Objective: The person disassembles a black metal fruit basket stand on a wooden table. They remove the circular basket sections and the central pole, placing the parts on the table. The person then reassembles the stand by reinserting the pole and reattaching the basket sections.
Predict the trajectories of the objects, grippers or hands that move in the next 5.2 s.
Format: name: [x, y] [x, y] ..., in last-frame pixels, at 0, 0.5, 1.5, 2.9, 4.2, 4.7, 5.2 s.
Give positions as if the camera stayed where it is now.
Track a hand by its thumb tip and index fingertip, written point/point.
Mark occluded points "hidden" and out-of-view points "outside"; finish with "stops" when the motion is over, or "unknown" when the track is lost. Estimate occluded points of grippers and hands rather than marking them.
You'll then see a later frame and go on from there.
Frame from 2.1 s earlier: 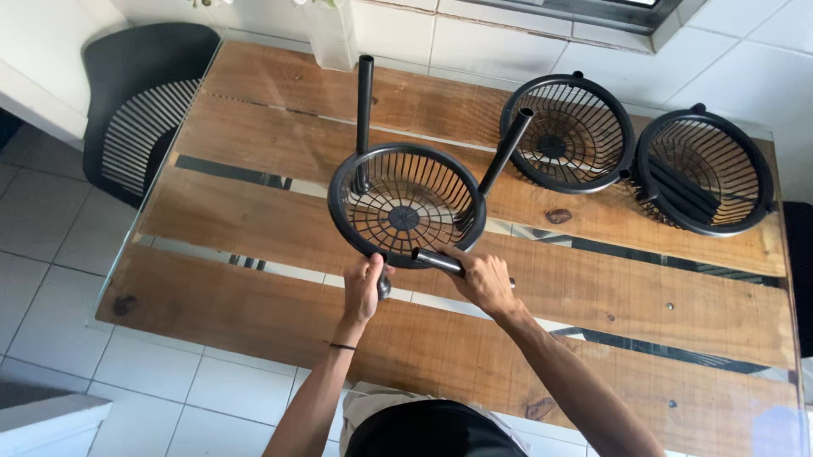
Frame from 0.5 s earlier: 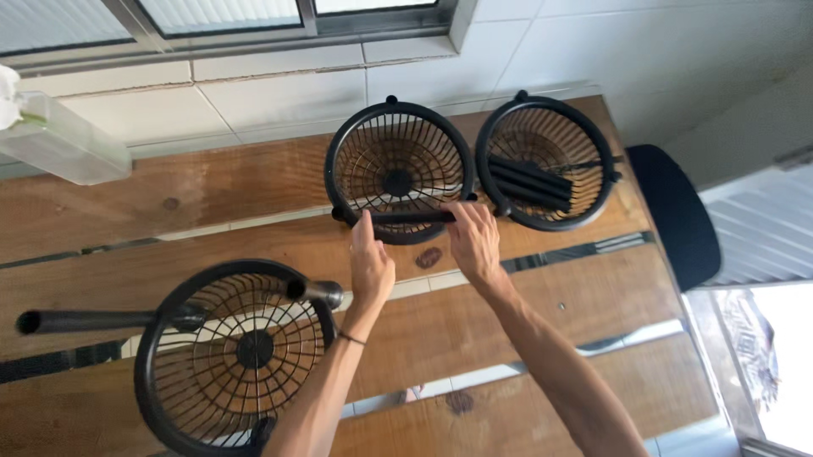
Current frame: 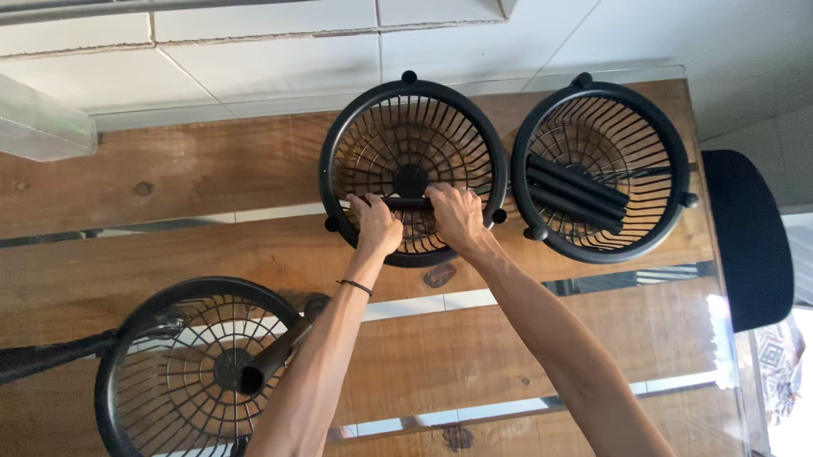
black round basket with feet: [210, 374] [210, 374] [204, 368] [215, 372] [250, 355] [238, 347] [232, 350]
black tube pole: [409, 203] [422, 214] stops
black tube pole: [280, 349] [280, 349] [283, 400] outside outside outside outside
black tube pole: [48, 355] [48, 355] [30, 294] [323, 452] outside outside [325, 451]
left hand: [392, 214]/[362, 192] [400, 310]/[405, 275] [271, 451]/[274, 418] outside outside outside outside/[190, 447]
right hand: [444, 210]/[429, 192] [404, 237]/[398, 217] [289, 406]/[287, 387] outside/[254, 435] outside/[312, 445] outside/[300, 434] outside/[291, 443]

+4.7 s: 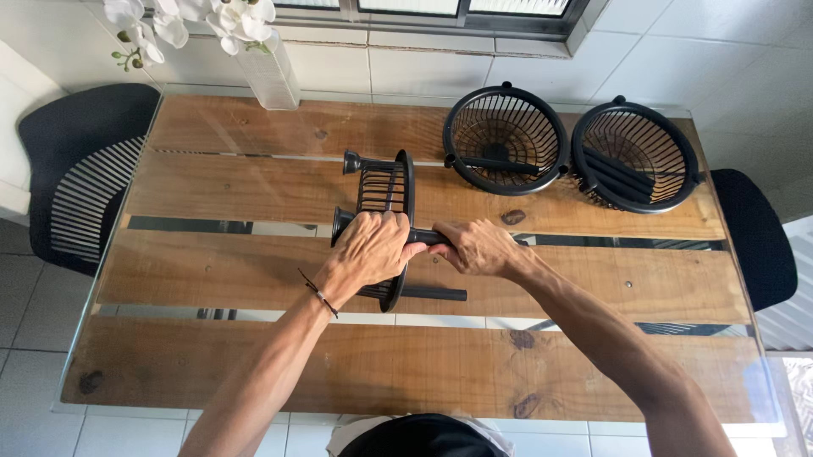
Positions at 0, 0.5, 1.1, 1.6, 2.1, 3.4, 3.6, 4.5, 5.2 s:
black round basket with feet: [384, 228] [380, 232] [371, 251] [367, 252] [366, 244] [392, 239] [395, 242] [388, 244] [376, 257]
black tube pole: [466, 239] [467, 233] [463, 237] [455, 242] [455, 240] [435, 237] [417, 241] [346, 274] [460, 188]
black tube pole: [433, 292] [436, 295] [424, 323] [419, 323] [417, 315] [490, 291] [515, 272] [482, 274] [446, 288]
left hand: [425, 249]/[388, 242] [417, 244]/[385, 233] [414, 245]/[380, 234] [414, 252]/[369, 244] [410, 254]/[364, 245] [377, 238]/[361, 230] [357, 241]/[348, 238] [335, 267]/[326, 269] [405, 181]/[409, 169]
right hand: [430, 251]/[443, 239] [435, 246]/[448, 223] [443, 241]/[462, 244] [453, 250]/[463, 248] [446, 255]/[463, 242] [443, 249]/[447, 229] [427, 252]/[433, 233] [367, 283]/[367, 267] [491, 215]/[514, 194]

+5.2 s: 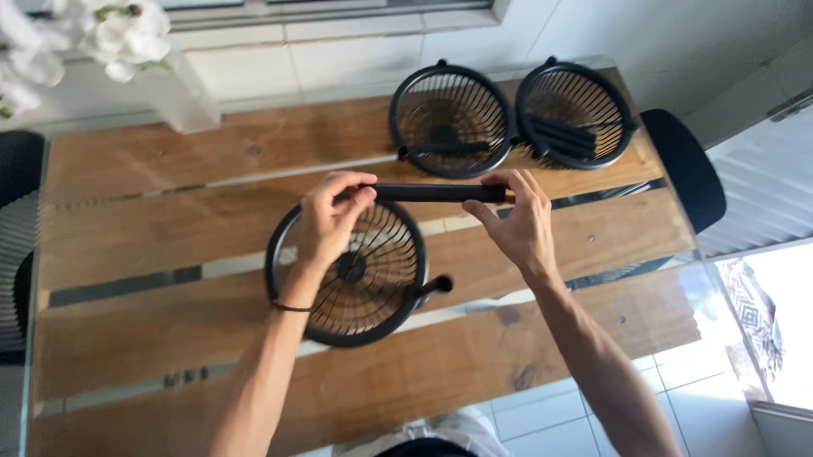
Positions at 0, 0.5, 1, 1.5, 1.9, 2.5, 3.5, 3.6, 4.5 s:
black round basket with feet: [347, 268] [347, 268] [347, 268] [347, 268] [347, 268] [326, 262] [363, 256] [369, 257] [397, 238]
black tube pole: [438, 193] [465, 141] [448, 156] [455, 134] stops
black tube pole: [433, 287] [433, 287] [433, 287] [433, 287] [433, 287] [383, 310] [443, 223] [449, 226] [484, 227]
left hand: [372, 193]/[373, 179] [417, 167]/[409, 153] [416, 185]/[406, 181] [424, 173]/[425, 161] [402, 261]/[411, 243] [392, 338]/[370, 318] [369, 270]/[359, 245] [371, 267]/[364, 242] [439, 246]/[408, 224]
right hand: [467, 206]/[485, 181] [493, 152]/[496, 136] [472, 169]/[476, 159] [473, 169]/[468, 153] [447, 311]/[419, 284] [377, 321]/[375, 308] [405, 239]/[397, 234] [410, 237]/[401, 232] [467, 234]/[473, 232]

